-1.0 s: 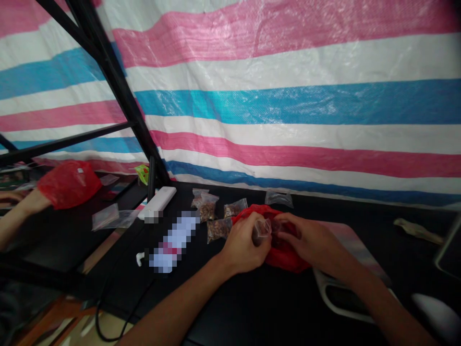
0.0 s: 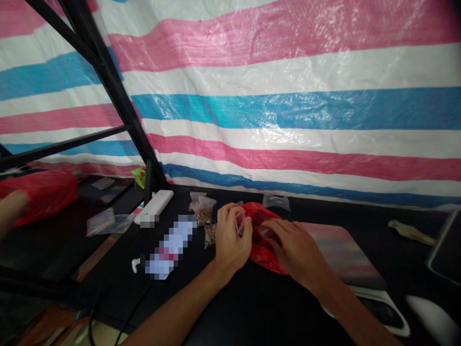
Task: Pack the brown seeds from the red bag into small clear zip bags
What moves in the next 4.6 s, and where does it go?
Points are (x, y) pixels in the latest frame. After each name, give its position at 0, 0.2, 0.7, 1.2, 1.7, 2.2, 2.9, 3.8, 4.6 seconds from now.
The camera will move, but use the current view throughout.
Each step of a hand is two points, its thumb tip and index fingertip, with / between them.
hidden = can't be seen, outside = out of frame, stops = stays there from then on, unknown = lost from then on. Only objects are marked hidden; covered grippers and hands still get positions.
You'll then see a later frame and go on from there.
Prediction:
small clear zip bag: (240, 222) (243, 223) (242, 223) (251, 229) (252, 232) (247, 226) hidden (332, 249) (320, 243)
small clear plastic cup: (266, 233) (262, 236) (262, 236) (272, 220) (268, 226) (276, 215) (278, 237) stops
left hand: (245, 218)/(247, 214) (248, 218)/(251, 219) (245, 216)/(249, 222) (242, 213)/(247, 216) (265, 232)/(260, 224) (259, 223)/(253, 223) (261, 231)/(260, 214) (263, 235)/(265, 229) (259, 228)/(262, 229)
right hand: (271, 235)/(261, 227) (268, 241)/(257, 233) (265, 243)/(260, 232) (276, 225)/(272, 215) (271, 231)/(266, 217) (275, 224)/(273, 210) unknown

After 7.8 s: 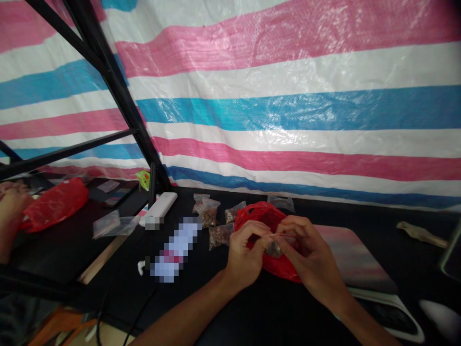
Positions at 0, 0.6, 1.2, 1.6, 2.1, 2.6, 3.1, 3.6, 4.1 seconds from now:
small clear zip bag: (272, 246) (215, 205) (218, 211) stops
small clear zip bag: (282, 204) (282, 204) (287, 193) (250, 223) (245, 219) (247, 224) stops
small clear plastic cup: (282, 239) (282, 239) (282, 239) (282, 238) (282, 237) (274, 237) (268, 237) (272, 237) (272, 236)
red plastic bag: (269, 238) (269, 238) (269, 238) (269, 238) (269, 238) (269, 250) stops
left hand: (272, 235)/(272, 239) (216, 201)/(210, 193) (248, 220)/(251, 216) (253, 213)/(252, 209) (257, 223)/(246, 202) (248, 229)/(255, 215) (255, 239)/(259, 218) (258, 240)/(260, 219) (260, 240)/(261, 216)
right hand: (277, 235)/(280, 224) (302, 215)/(296, 213) (302, 208)/(294, 198) (273, 244)/(254, 232) (288, 239)/(275, 228) (283, 244)/(264, 231) (279, 242)/(267, 230) stops

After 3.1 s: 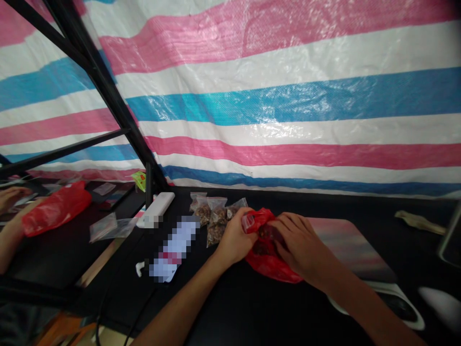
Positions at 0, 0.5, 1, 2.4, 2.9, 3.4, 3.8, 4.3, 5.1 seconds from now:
small clear zip bag: (249, 222) (247, 222) (247, 220) (252, 233) (256, 231) (247, 220) (243, 225) (265, 244) (247, 224)
small clear plastic cup: (267, 233) (272, 233) (272, 231) (262, 233) (270, 229) (281, 226) (286, 226) (285, 223) (281, 233)
red plastic bag: (270, 246) (269, 246) (270, 246) (273, 242) (273, 242) (273, 242) (273, 242) (276, 237) (274, 233)
left hand: (255, 235)/(258, 215) (258, 236)/(259, 215) (260, 236)/(259, 212) (266, 239)/(265, 218) (266, 237)/(262, 217) (251, 215)/(250, 219) (252, 219)/(251, 219) (275, 244)/(263, 246) (254, 227)/(251, 225)
right hand: (278, 238)/(266, 226) (276, 236)/(266, 226) (277, 235)/(270, 226) (265, 242)/(262, 229) (270, 237)/(267, 224) (282, 231)/(273, 218) (288, 228)/(282, 217) (284, 225)/(284, 216) (287, 235)/(281, 232)

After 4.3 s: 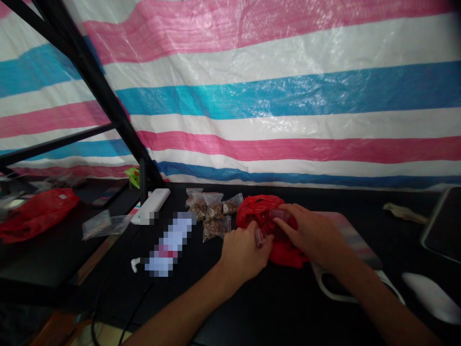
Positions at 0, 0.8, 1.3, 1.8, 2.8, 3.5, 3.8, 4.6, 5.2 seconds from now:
small clear zip bag: (259, 236) (242, 218) (246, 220) (245, 219) (241, 215) (245, 217) (242, 216) (244, 220) (241, 217)
small clear plastic cup: (279, 216) (275, 226) (275, 229) (273, 231) (269, 225) (268, 224) (273, 228) (272, 229) (271, 224)
left hand: (269, 236)/(258, 239) (249, 221)/(246, 219) (252, 226)/(248, 223) (255, 225)/(250, 221) (249, 224)/(244, 219) (254, 221)/(249, 219) (249, 214)/(245, 213) (258, 229)/(251, 214) (251, 227)/(248, 212)
right hand: (277, 218)/(278, 209) (281, 228)/(275, 225) (280, 234)/(274, 228) (281, 234)/(272, 231) (273, 230)/(266, 222) (270, 227)/(268, 217) (275, 232)/(268, 226) (276, 235)/(270, 228) (277, 229)/(266, 220)

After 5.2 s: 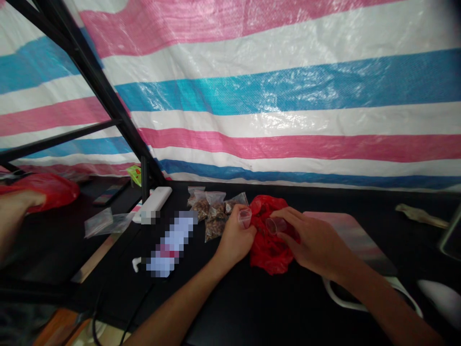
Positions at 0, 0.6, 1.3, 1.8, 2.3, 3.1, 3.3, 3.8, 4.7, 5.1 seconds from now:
small clear zip bag: (245, 217) (244, 216) (250, 221) (250, 221) (247, 221) (246, 219) (241, 217) (245, 219) (252, 221) (256, 226)
small clear plastic cup: (276, 225) (275, 230) (276, 229) (276, 226) (278, 221) (273, 224) (274, 222) (276, 224) (270, 217) (265, 225)
red plastic bag: (271, 234) (272, 232) (275, 232) (278, 231) (282, 234) (282, 233) (278, 230) (280, 230) (279, 226) (279, 226)
left hand: (254, 227)/(252, 212) (256, 225)/(251, 211) (265, 236)/(258, 211) (263, 239)/(261, 211) (270, 224)/(268, 224) (269, 224)/(267, 220) (263, 223)/(261, 219) (268, 232)/(267, 222) (256, 219)/(258, 210) (269, 234)/(270, 215)
right hand: (283, 231)/(270, 221) (280, 236)/(269, 230) (279, 237)/(270, 228) (276, 231)/(270, 224) (278, 225)/(272, 215) (274, 230)/(268, 218) (278, 228)/(270, 215) (280, 230)/(271, 220) (273, 226)/(264, 208) (273, 234)/(256, 221)

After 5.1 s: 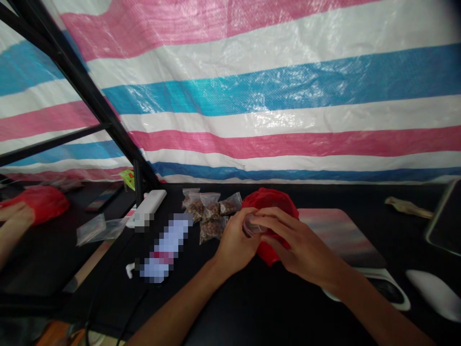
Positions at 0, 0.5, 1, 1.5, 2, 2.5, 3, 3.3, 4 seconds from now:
small clear zip bag: (249, 226) (240, 220) (242, 220) (250, 224) (318, 227) (331, 232) (331, 232) (331, 229) (267, 221)
small clear plastic cup: (257, 225) (272, 206) (268, 218) (269, 223) (270, 232) (270, 232) (270, 232) (270, 232) hidden
left hand: (263, 233)/(263, 215) (247, 216)/(244, 213) (244, 225)/(244, 212) (269, 235)/(252, 203) (270, 249)/(276, 254) (251, 226)/(257, 230) (248, 225)/(253, 229) (251, 227)/(256, 232) (275, 239)/(268, 216)
right hand: (265, 233)/(248, 221) (279, 211)/(270, 202) (275, 221)/(264, 214) (264, 231)/(260, 229) (313, 211)/(314, 211) (339, 189)/(338, 187) (337, 196)/(353, 209) (331, 210)/(345, 223) (280, 214)/(280, 212)

